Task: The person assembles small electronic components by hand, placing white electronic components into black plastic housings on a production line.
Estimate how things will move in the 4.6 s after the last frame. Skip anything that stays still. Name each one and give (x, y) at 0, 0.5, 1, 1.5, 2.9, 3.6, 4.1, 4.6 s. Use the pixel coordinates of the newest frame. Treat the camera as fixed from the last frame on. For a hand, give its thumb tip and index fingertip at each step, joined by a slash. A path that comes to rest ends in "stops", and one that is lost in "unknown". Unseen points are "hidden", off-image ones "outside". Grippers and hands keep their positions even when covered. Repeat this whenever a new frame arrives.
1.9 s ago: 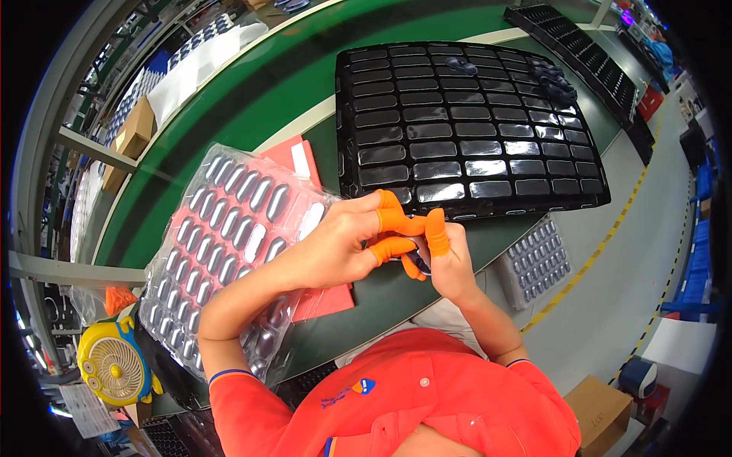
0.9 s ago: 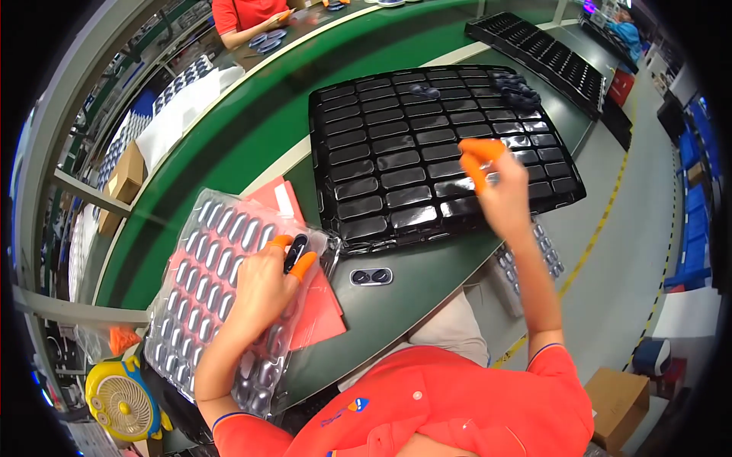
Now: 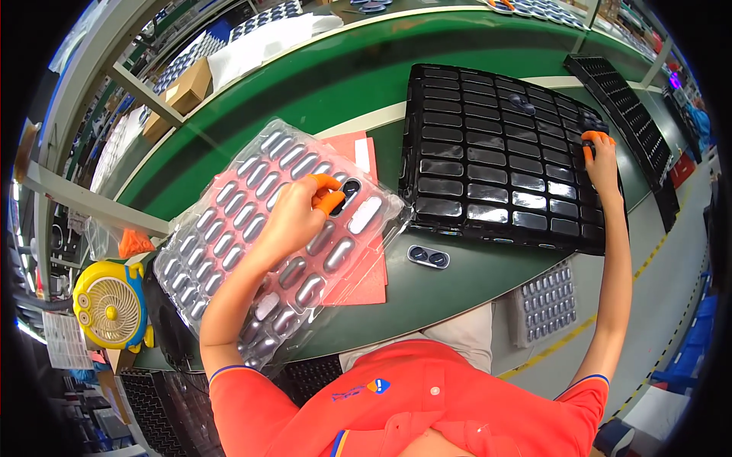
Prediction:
silver oval housing: (365, 215) (372, 205) (431, 191) (484, 196) (484, 226) (484, 224) (490, 235) (495, 212)
black oval insert: hidden hidden (540, 178) (495, 190) hidden (482, 221) (490, 239) hidden
bunch of black oval inserts: (591, 139) (601, 151) (609, 162) stops
left hand: (340, 195)/(334, 189) (367, 205)/(361, 193) (446, 197)/(468, 167) (495, 200)/(501, 164) (491, 220)/(497, 202) (493, 211)/(499, 201) (489, 212)/(498, 198) (482, 213)/(494, 185)
right hand: (589, 144)/(588, 133) (590, 146)/(591, 135) (551, 155)/(541, 152) (525, 191)/(523, 172) (505, 222)/(513, 198) (514, 210)/(511, 195) (524, 216)/(495, 218) (489, 217)/(489, 207)

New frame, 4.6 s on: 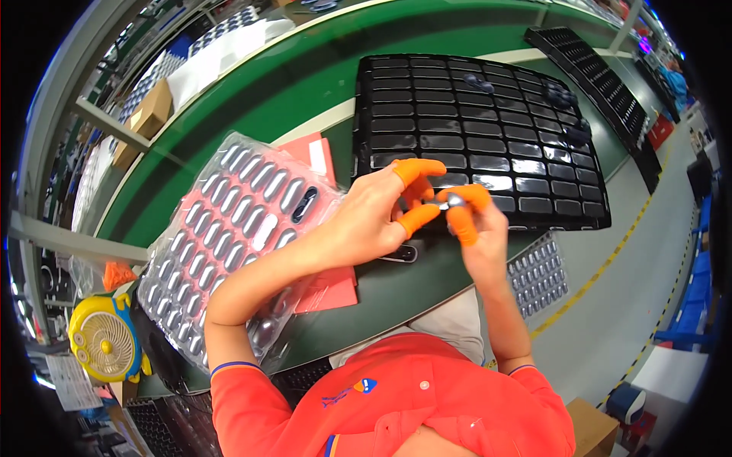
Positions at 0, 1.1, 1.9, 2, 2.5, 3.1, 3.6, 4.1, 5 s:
silver oval housing: (454, 202) (325, 218) stops
silver oval housing: (291, 195) (277, 208) (429, 198) (436, 197) (435, 218) (426, 221) (433, 216) (410, 227) (432, 218)
black oval insert: (479, 83) (470, 86) (451, 182) (454, 181) (471, 218) (436, 223) (436, 217) (435, 219) (433, 222)
left hand: (428, 211)/(437, 179) (269, 201)/(262, 186) (422, 210)/(432, 177) (430, 208)/(440, 174) (428, 226)/(441, 190) (422, 225)/(434, 193) (432, 230)/(435, 198) (415, 236)/(423, 217) (419, 221)/(426, 211)
right hand: (437, 213)/(438, 202) (475, 85)/(474, 72) (464, 189)/(461, 167) (466, 193)/(463, 171) (475, 205)/(475, 180) (439, 213)/(441, 191) (434, 220)/(440, 193) (423, 224)/(426, 206) (442, 218)/(440, 201)

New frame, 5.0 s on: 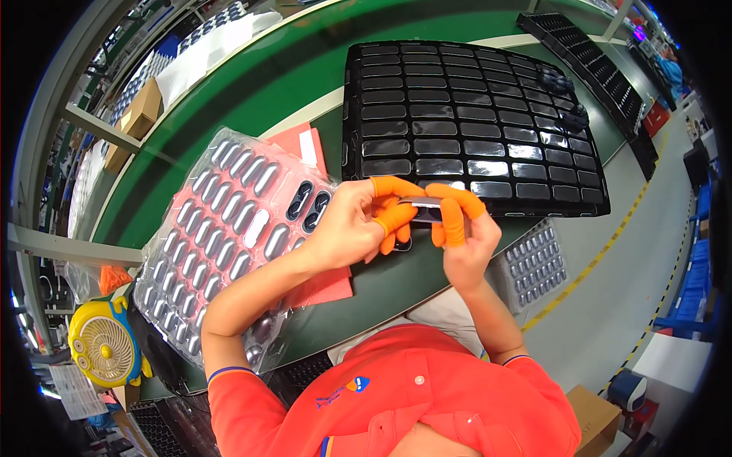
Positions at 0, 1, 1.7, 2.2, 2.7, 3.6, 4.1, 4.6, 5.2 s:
silver oval housing: (423, 207) (410, 206) (332, 257) (278, 190) stops
black oval insert: (424, 211) (410, 206) (332, 257) (278, 190) stops
silver oval housing: (267, 179) (267, 179) (267, 179) (264, 174) (262, 168) (381, 156) (396, 190) (405, 187) (410, 191)
black oval insert: hidden hidden hidden hidden hidden hidden (459, 149) (432, 173) (449, 160)
bunch of black oval inserts: (574, 118) (574, 118) (574, 118) (574, 118) (567, 109) (483, 105) (513, 114) stops
left hand: (409, 211)/(417, 200) (393, 233)/(398, 185) (316, 273)/(315, 243) (275, 174)/(264, 165) (261, 174)/(255, 161) (369, 153)/(388, 125) (395, 196)/(406, 162) (403, 200)/(410, 162) (405, 202)/(411, 169)
right hand: (433, 207)/(431, 190) (416, 207)/(405, 194) (346, 255)/(332, 257) (493, 206)/(483, 197) (568, 115)/(571, 104) (480, 103)/(487, 89) (464, 158)/(470, 140) (439, 181)/(435, 153) (456, 173)/(456, 155)

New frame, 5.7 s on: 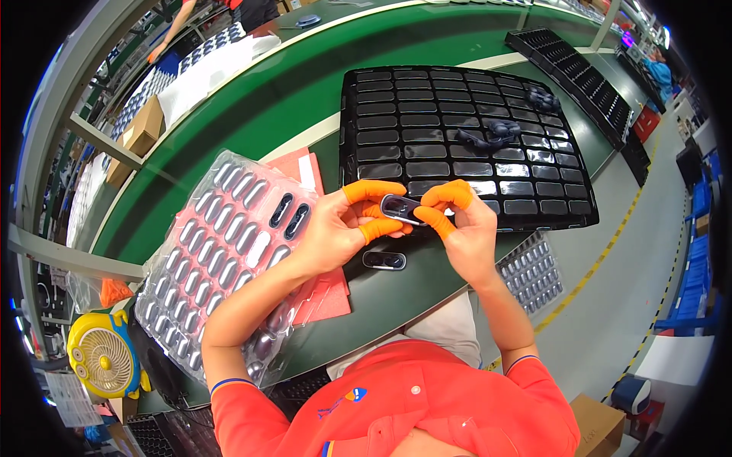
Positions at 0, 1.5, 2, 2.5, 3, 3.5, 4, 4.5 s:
silver oval housing: (404, 211) (395, 225) (408, 229) (392, 258) (352, 217) (259, 204) stops
black oval insert: (404, 208) (396, 222) (410, 230) (392, 257) (352, 217) (259, 204) stops
silver oval housing: (254, 193) (254, 193) (254, 193) (254, 193) (254, 193) (250, 178) (246, 160) (349, 193)
black oval insert: (471, 139) (471, 139) (471, 139) (471, 139) (471, 139) (471, 139) (463, 133) (435, 176)
left hand: (398, 225)/(400, 188) (383, 224)/(388, 219) (393, 222)/(396, 216) (387, 245)/(399, 218) (348, 234)/(344, 195) (248, 195)/(239, 183) (241, 172)/(234, 155) (337, 204)/(351, 173)
right hand: (421, 213)/(430, 203) (413, 220)/(413, 205) (410, 229)/(407, 204) (387, 251)/(388, 242) (385, 233)/(388, 201) (451, 195)/(452, 175) (467, 144)/(470, 132) (440, 160)/(442, 146)

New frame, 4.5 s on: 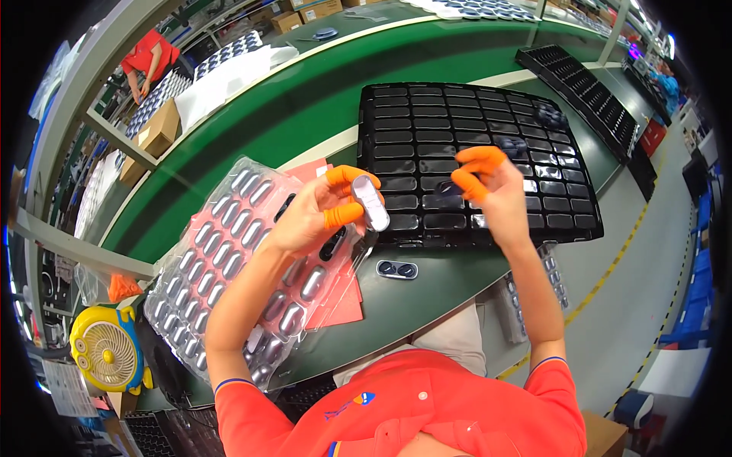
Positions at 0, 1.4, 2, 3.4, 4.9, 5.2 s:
silver oval housing: (371, 202) (401, 238) (398, 231) (399, 231) (392, 270) (395, 253)
black oval insert: (451, 189) (422, 216) (404, 223) hidden (390, 272) (394, 253)
left hand: (365, 209)/(377, 182) (391, 246)/(404, 214) (390, 238)/(396, 206) (387, 246)/(390, 223) (390, 257)/(391, 233) (389, 251)/(397, 225)
right hand: (456, 173)/(459, 161) (422, 211)/(421, 188) (418, 228)/(414, 208) (408, 238)/(407, 212) (391, 275)/(386, 255) (390, 266)/(384, 239)

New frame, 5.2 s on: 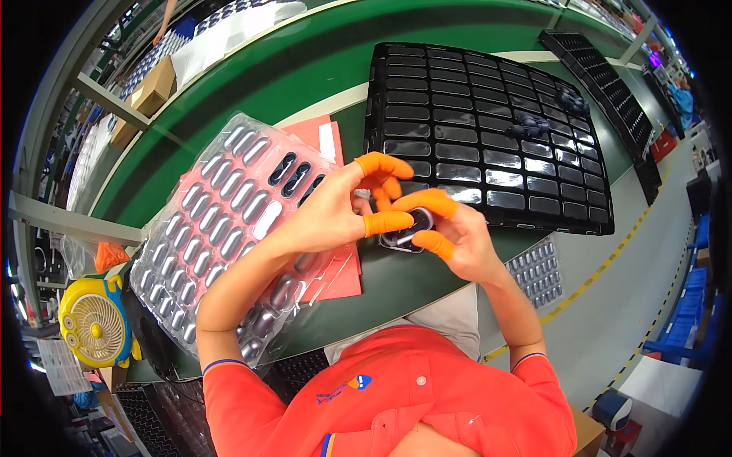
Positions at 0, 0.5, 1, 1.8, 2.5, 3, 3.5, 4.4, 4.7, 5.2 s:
silver oval housing: (407, 226) (396, 224) (400, 224) (395, 233) (271, 153) stops
black oval insert: (407, 226) (405, 225) (402, 225) (397, 235) (271, 153) stops
silver oval housing: (256, 151) (256, 151) (256, 151) (256, 151) (254, 147) (253, 146) (341, 140) (436, 200) (437, 203) (433, 212)
black oval insert: hidden hidden hidden hidden hidden hidden (506, 160) (469, 185) (471, 178) (431, 208)
left hand: (403, 224)/(415, 195) (399, 224)/(406, 206) (398, 216)/(401, 205) (392, 220)/(398, 215) (256, 153)/(248, 153) (256, 153)/(247, 147) (329, 144)/(343, 110) (422, 212)/(436, 183) (419, 218)/(431, 185) (417, 223)/(428, 187)
right hand: (403, 243)/(398, 209) (419, 237)/(411, 207) (424, 217)/(404, 210) (424, 226)/(402, 227) (512, 199)/(500, 189) (521, 126)/(531, 121) (507, 163)/(512, 154) (486, 175)/(484, 163) (471, 186)/(471, 164) (442, 211)/(447, 194)

